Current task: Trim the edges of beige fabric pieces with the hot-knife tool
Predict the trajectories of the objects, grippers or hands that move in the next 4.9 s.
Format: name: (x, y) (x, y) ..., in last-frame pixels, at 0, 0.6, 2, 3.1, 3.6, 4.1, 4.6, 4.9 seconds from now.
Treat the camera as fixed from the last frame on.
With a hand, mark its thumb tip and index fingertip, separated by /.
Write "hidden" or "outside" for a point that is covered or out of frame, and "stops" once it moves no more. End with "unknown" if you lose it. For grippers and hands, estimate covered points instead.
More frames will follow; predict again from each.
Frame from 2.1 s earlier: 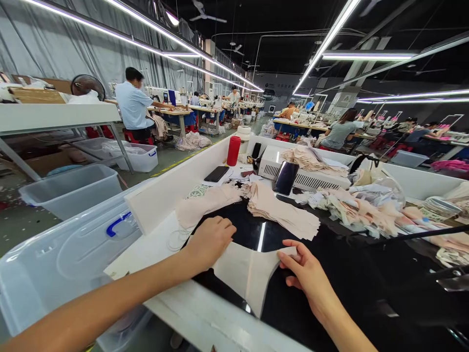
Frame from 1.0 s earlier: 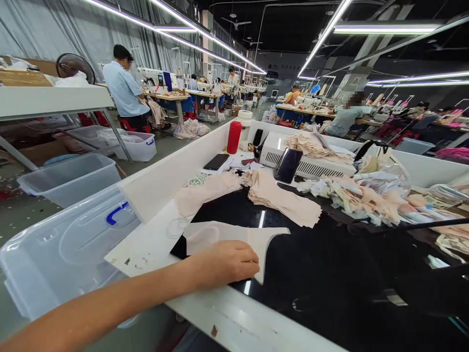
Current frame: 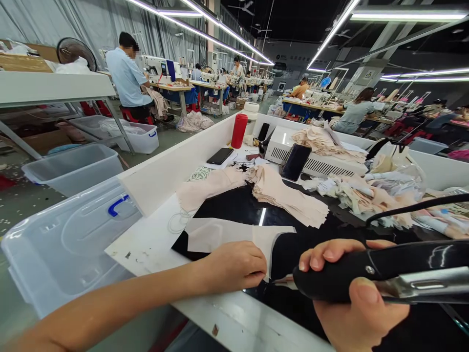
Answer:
beige fabric piece: (236, 236) (236, 236) (235, 234) (235, 234) (235, 233) (234, 234) (229, 241) (227, 243)
black hot-knife tool: (385, 274) (375, 270) (373, 270) (373, 267) (370, 264) (390, 254) (404, 239) (396, 238)
left hand: (262, 274)/(264, 281) (269, 275)/(266, 276) (263, 276)/(265, 278) (263, 275)/(266, 279) (263, 274)/(265, 277) (260, 279)/(264, 278) (274, 280)/(267, 287) (285, 262)/(283, 275)
right hand: (357, 273)/(369, 247) (335, 263)/(351, 245) (335, 265)/(352, 245) (330, 258)/(351, 240) (327, 255)/(348, 239) (349, 245)/(368, 232) (371, 226)/(400, 224) (359, 228)/(385, 225)

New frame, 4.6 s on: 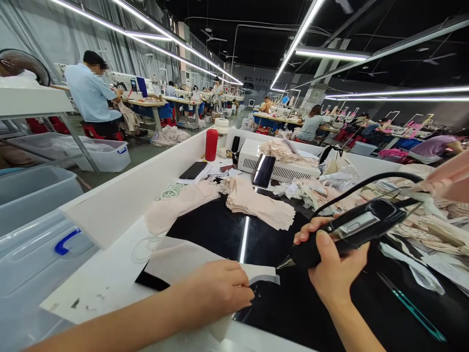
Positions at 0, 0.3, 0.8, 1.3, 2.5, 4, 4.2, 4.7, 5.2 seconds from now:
left hand: (247, 296)/(241, 305) (259, 273)/(257, 288) (268, 271)/(263, 283) (265, 264)/(261, 277) (265, 264)/(261, 277) (254, 268)/(252, 272) (249, 266)/(250, 273) (251, 274)/(258, 281) (250, 273)/(260, 282)

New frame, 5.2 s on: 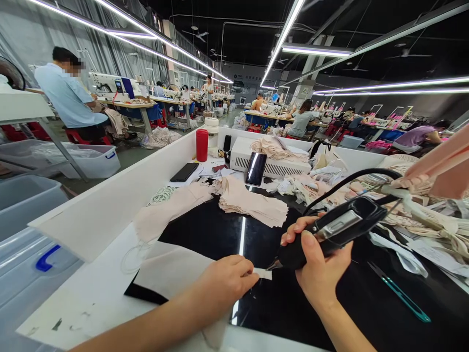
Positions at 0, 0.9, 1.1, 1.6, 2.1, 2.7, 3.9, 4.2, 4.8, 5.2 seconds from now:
beige fabric piece: (191, 271) (189, 271) (190, 270) (191, 269) (190, 269) (189, 270) (199, 257) (204, 264) stops
black hot-knife tool: (334, 229) (319, 228) (327, 229) (328, 231) (330, 233) (333, 236) (352, 261) (355, 262) (361, 272) (361, 273)
left hand: (245, 275)/(255, 283) (246, 278)/(257, 281) (245, 277)/(256, 282) (243, 276)/(251, 286) (244, 277)/(251, 286) (236, 273)/(247, 280) (225, 267)/(235, 272) (245, 280)/(256, 284) (262, 323)/(261, 292) (262, 332)/(261, 294)
right hand: (298, 228)/(317, 221) (287, 226)/(305, 220) (293, 228)/(312, 221) (293, 232)/(311, 224) (294, 232)/(314, 225) (296, 234)/(316, 230) (306, 252)/(335, 249) (307, 254)/(337, 251) (311, 262)/(341, 257) (310, 262)/(341, 254)

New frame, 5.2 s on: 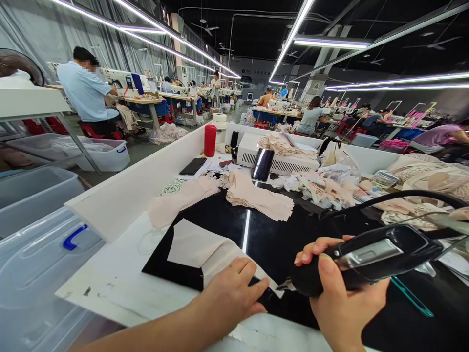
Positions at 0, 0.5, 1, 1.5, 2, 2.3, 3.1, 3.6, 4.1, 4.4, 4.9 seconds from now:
black hot-knife tool: (363, 257) (335, 231) (333, 231) (330, 231) (329, 231) (330, 231) (324, 229) (323, 231) (322, 236) (320, 239) (316, 238)
left hand: (265, 313)/(265, 279) (268, 307)/(266, 279) (267, 309)/(266, 279) (266, 313)/(266, 280) (266, 312)/(265, 280) (266, 311)/(265, 281) (265, 310)/(264, 281) (253, 278)/(253, 272) (237, 272)/(243, 277) (244, 295)/(245, 274) (244, 306)/(246, 275)
right hand: (315, 247)/(345, 241) (297, 228)/(323, 224) (295, 227)/(321, 222) (293, 229)/(317, 223) (292, 229)/(316, 224) (294, 230)/(319, 225) (289, 227)/(312, 222) (286, 230)/(310, 223) (286, 234)/(309, 227) (283, 235)/(308, 226) (280, 234)/(306, 226)

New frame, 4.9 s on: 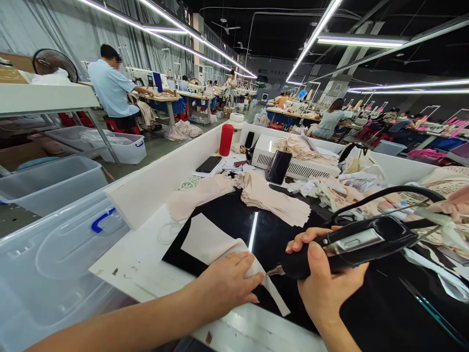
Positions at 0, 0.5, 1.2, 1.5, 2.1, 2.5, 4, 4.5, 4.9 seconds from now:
black hot-knife tool: (347, 246) (342, 243) (328, 230) (323, 228) (316, 222) (317, 223) (310, 216) (307, 213) (304, 212)
left hand: (257, 305)/(261, 275) (255, 303)/(260, 276) (252, 298)/(258, 274) (249, 296)/(257, 273) (247, 294)/(258, 273) (246, 288)/(254, 261) (248, 297)/(251, 262) stops
right hand: (306, 238)/(334, 233) (301, 233)/(329, 232) (293, 223)/(318, 225) (291, 222)/(313, 223) (285, 219)/(308, 217) (285, 218)/(308, 217) (280, 212)/(304, 210) (280, 210)/(300, 210) (277, 208)/(300, 205)

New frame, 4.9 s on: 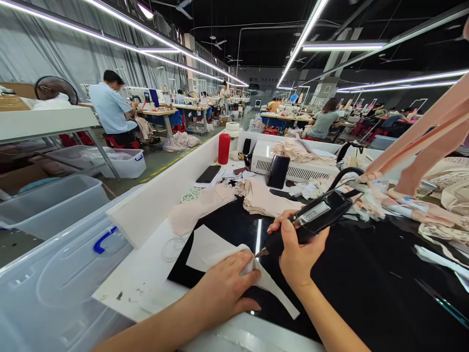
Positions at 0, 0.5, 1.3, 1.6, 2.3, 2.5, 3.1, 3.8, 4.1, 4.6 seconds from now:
beige fabric piece: (226, 253) (225, 253) (229, 256) (227, 256) (226, 256) (226, 255) (227, 256) (243, 266) (246, 269) (246, 270)
black hot-knife tool: (309, 219) (339, 221) (379, 265) (370, 255) (333, 236) (338, 235) (332, 235) (365, 253) (371, 264) (367, 264)
left hand: (258, 313)/(259, 275) (254, 289)/(259, 269) (264, 292)/(271, 286) (260, 297)/(269, 286) (259, 301)/(269, 285) (260, 299)/(269, 285) (262, 301)/(270, 285) (237, 269)/(241, 267) (241, 277)/(241, 276) (240, 278)/(238, 285)
right hand: (281, 217)/(304, 212) (301, 217)/(327, 218) (327, 256)/(357, 252) (323, 247)/(351, 245) (298, 232)/(323, 231) (302, 231)/(327, 230) (298, 231)/(321, 230) (318, 248)/(342, 241) (327, 257)/(354, 249) (322, 257)/(349, 249)

